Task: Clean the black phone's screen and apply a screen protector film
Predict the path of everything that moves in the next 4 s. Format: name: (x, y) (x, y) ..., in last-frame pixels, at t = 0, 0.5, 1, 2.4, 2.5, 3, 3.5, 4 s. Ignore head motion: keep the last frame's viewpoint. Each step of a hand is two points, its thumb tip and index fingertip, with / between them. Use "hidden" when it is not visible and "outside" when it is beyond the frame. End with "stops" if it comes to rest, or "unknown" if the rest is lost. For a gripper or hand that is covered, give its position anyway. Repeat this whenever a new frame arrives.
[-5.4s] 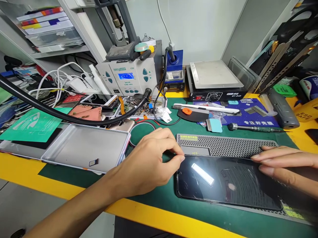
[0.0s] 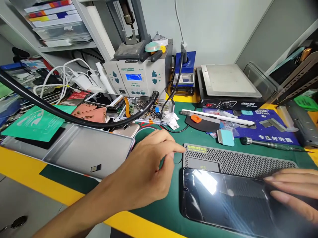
clear screen protector film: hidden hidden (238, 206) (235, 211) stops
translucent white scraper card: hidden hidden hidden hidden hidden (198, 114) (233, 148) (225, 228)
left hand: (173, 154)/(188, 153) (176, 161)/(189, 163) (186, 174)/(190, 174) (192, 178)/(187, 181) (192, 179)/(187, 182) (161, 181)/(164, 178) unknown

